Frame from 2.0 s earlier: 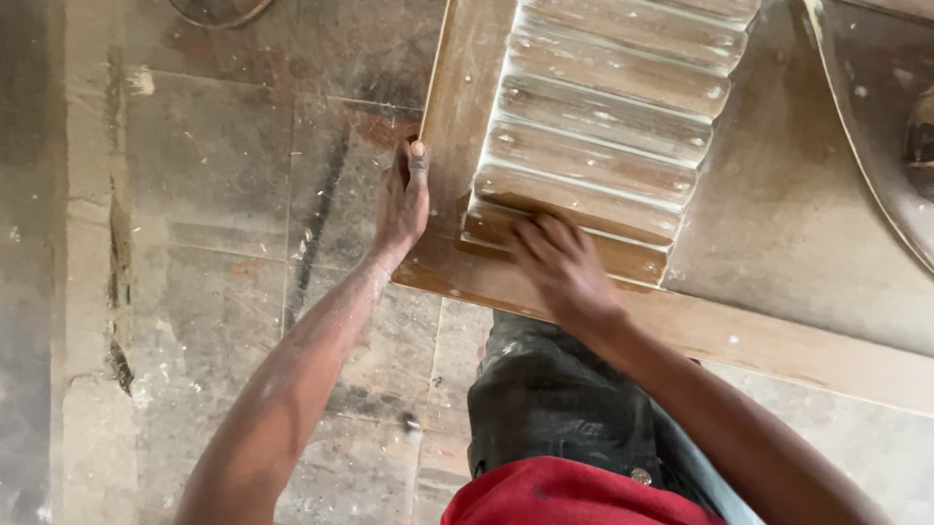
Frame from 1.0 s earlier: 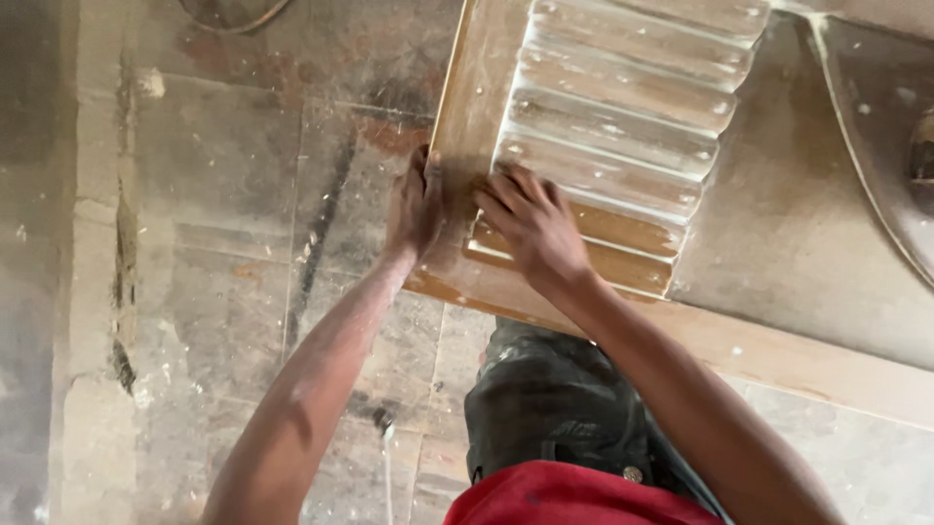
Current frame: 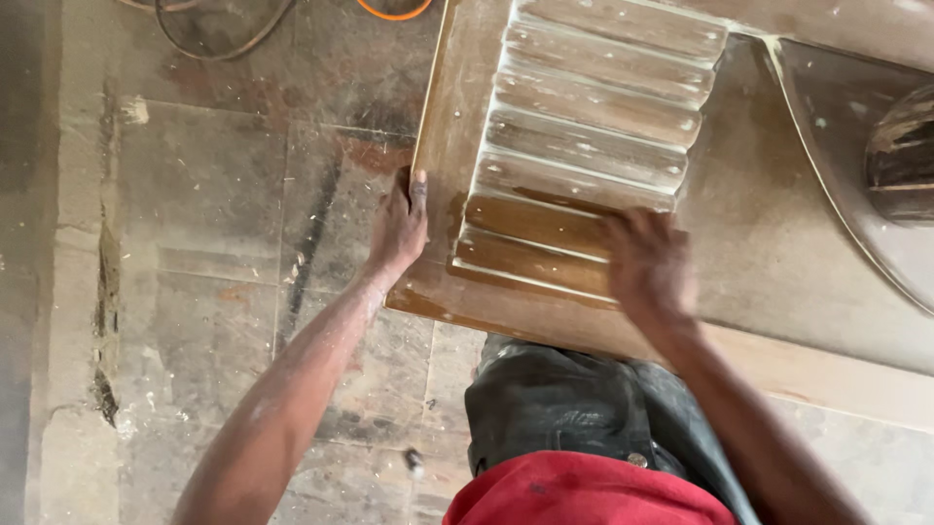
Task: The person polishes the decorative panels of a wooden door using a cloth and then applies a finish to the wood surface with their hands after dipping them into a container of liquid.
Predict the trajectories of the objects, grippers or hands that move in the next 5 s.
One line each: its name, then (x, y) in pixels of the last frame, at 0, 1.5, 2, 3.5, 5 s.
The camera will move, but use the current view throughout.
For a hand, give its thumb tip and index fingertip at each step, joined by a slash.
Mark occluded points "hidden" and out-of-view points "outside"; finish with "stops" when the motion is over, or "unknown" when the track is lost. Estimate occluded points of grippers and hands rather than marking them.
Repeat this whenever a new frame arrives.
reddish-brown polishing cloth: (630, 230) (474, 204) (617, 223) (613, 205) (512, 152)
left hand: (416, 180)/(419, 175) (417, 146)/(430, 150) (417, 154)/(433, 177) (427, 149)/(435, 166) (429, 130)/(444, 148)
right hand: (617, 241)/(598, 222) (467, 225)/(464, 209) (638, 245)/(594, 218) (603, 211)/(602, 194) (519, 176)/(486, 144)

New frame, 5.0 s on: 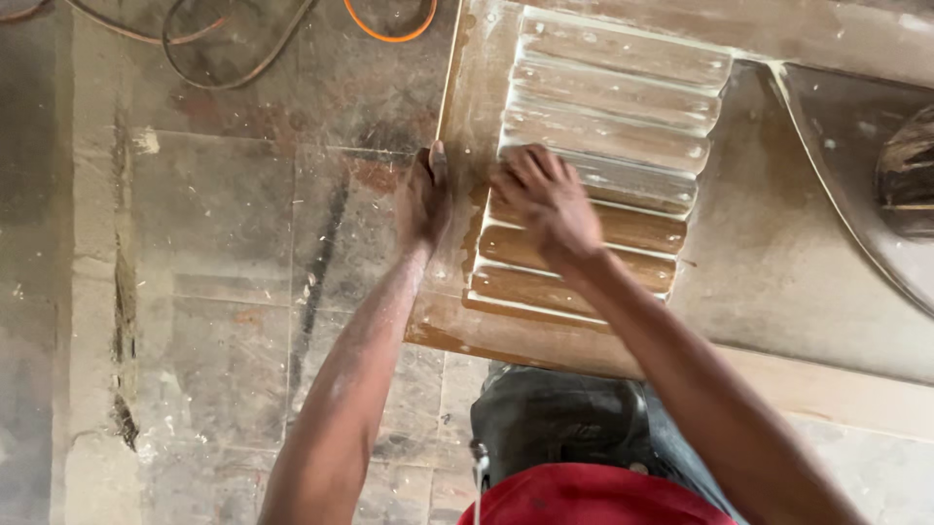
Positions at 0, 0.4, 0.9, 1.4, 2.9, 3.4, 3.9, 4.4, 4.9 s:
reddish-brown polishing cloth: (517, 169) (698, 216) (493, 177) (655, 185) (567, 153) (560, 150) (636, 158) (485, 126) (675, 141)
left hand: (433, 149)/(447, 164) (435, 152)/(443, 169) (438, 150)/(438, 162) (438, 157)/(442, 172) (436, 151)/(442, 171) (431, 156)/(432, 165) (430, 158)/(426, 164) (440, 105)/(436, 122) (440, 111)/(446, 127)
right hand: (525, 193)/(490, 162) (709, 237)/(688, 218) (497, 198)/(483, 180) (655, 191)/(636, 175) (567, 164)/(544, 160) (551, 156)/(531, 139) (624, 171)/(615, 159) (496, 138)/(479, 117) (676, 153)/(671, 131)

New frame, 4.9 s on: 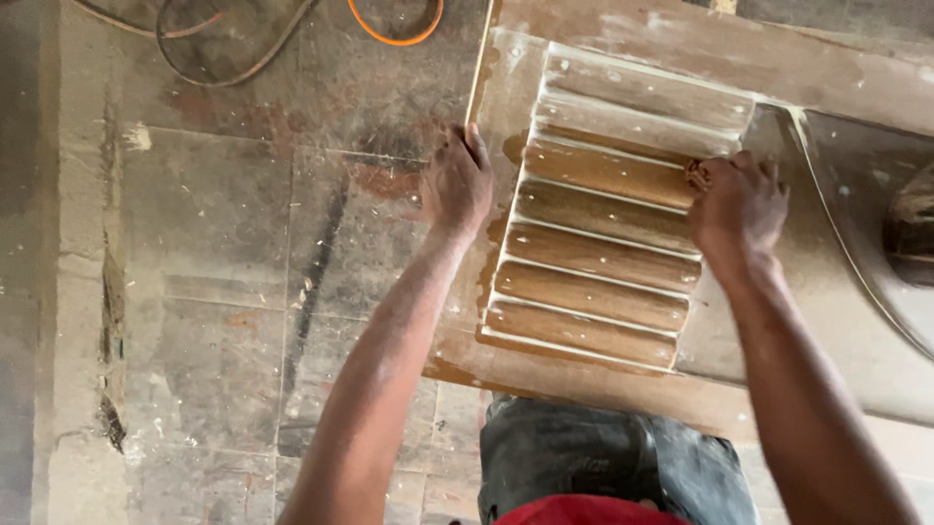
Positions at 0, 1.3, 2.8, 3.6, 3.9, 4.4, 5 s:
reddish-brown polishing cloth: (706, 175) (556, 126) (734, 132) (545, 88) (725, 130) (536, 60) (706, 86)
right hand: (707, 187)/(702, 164) (559, 132)/(552, 118) (727, 145)/(735, 128) (558, 99)/(531, 78) (728, 142)/(710, 130) (528, 57)/(534, 52) (699, 104)/(696, 81)

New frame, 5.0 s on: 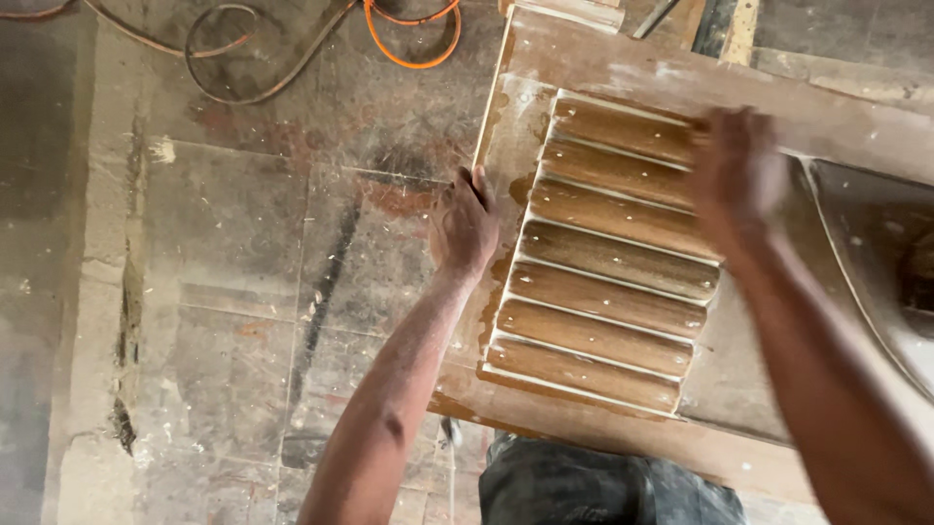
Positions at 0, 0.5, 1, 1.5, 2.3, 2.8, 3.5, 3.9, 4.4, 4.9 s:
reddish-brown polishing cloth: (715, 134) (578, 109) (714, 127) (603, 82) (640, 69) (577, 64) (523, 37) (608, 20) (521, 229) (516, 163)
left hand: (480, 172)/(471, 183) (480, 181)/(465, 175) (476, 180)/(463, 181) (475, 185)/(472, 192) (477, 186)/(475, 194) (479, 178)/(473, 189) (478, 174)/(476, 190) (479, 171)/(479, 181) (450, 163)/(438, 146) (383, 276)/(403, 248)
right hand: (708, 151)/(705, 129) (567, 148)/(567, 98) (712, 125)/(703, 102) (613, 112)/(602, 65) (637, 113)/(614, 42) (606, 98)/(568, 57) (533, 81)/(517, 23) (595, 37)/(600, 11) (528, 245)/(523, 248) (545, 140)/(531, 127)

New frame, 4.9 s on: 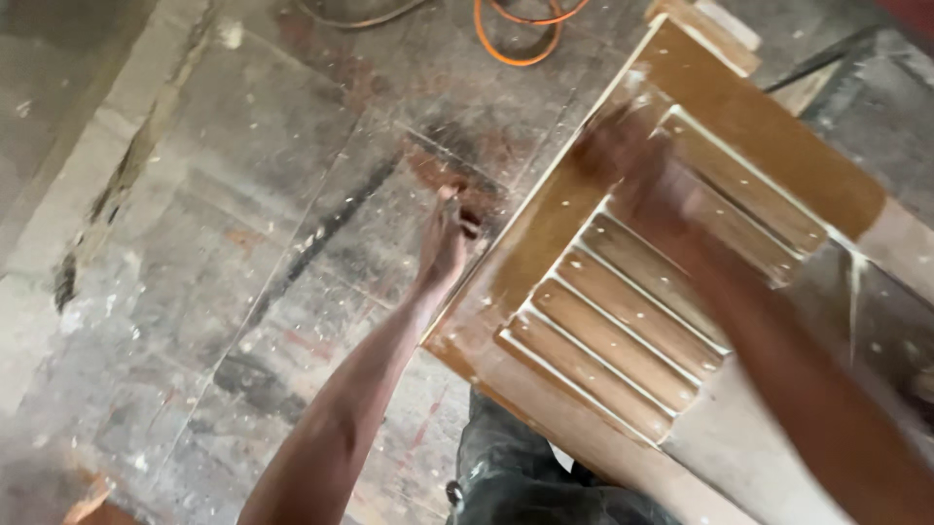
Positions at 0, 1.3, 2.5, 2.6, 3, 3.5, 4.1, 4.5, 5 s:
reddish-brown polishing cloth: (607, 143) (471, 291) (576, 325) (585, 319) (582, 313) stops
left hand: (448, 190)/(468, 181) (508, 145)/(520, 143) (507, 290)/(515, 249) (506, 290)/(516, 248) (473, 271)/(516, 251) (471, 276)/(519, 256) (468, 274)/(510, 251) (466, 280)/(503, 254) (486, 260)/(524, 248)
right hand: (645, 132)/(635, 117) (454, 348)/(441, 291) (581, 336)/(570, 312) (591, 351)/(580, 316) (584, 347)/(580, 308) (587, 338)/(585, 300) stops

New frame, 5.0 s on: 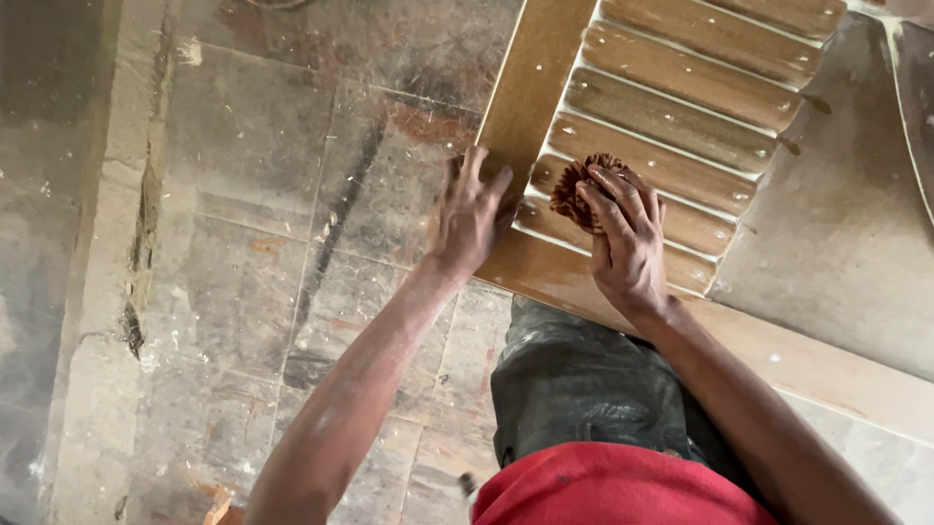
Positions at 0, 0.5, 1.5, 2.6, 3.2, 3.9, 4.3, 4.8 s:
reddish-brown polishing cloth: (588, 191) (590, 195) (577, 279) (665, 339) (726, 357) (808, 331) (828, 298) (655, 297)
left hand: (479, 191)/(512, 161) (486, 190)/(512, 164) (475, 171)/(471, 170) (532, 199)/(522, 220) (599, 247)/(596, 253) (634, 331)/(638, 324) (634, 317)/(651, 285) (649, 252)/(647, 244)
right hand: (608, 228)/(586, 184) (610, 232)/(586, 184) (589, 326)/(555, 286) (648, 371)/(656, 322) (744, 376)/(766, 333) (813, 340)/(823, 314) (821, 320)/(836, 274) (668, 346)/(637, 320)

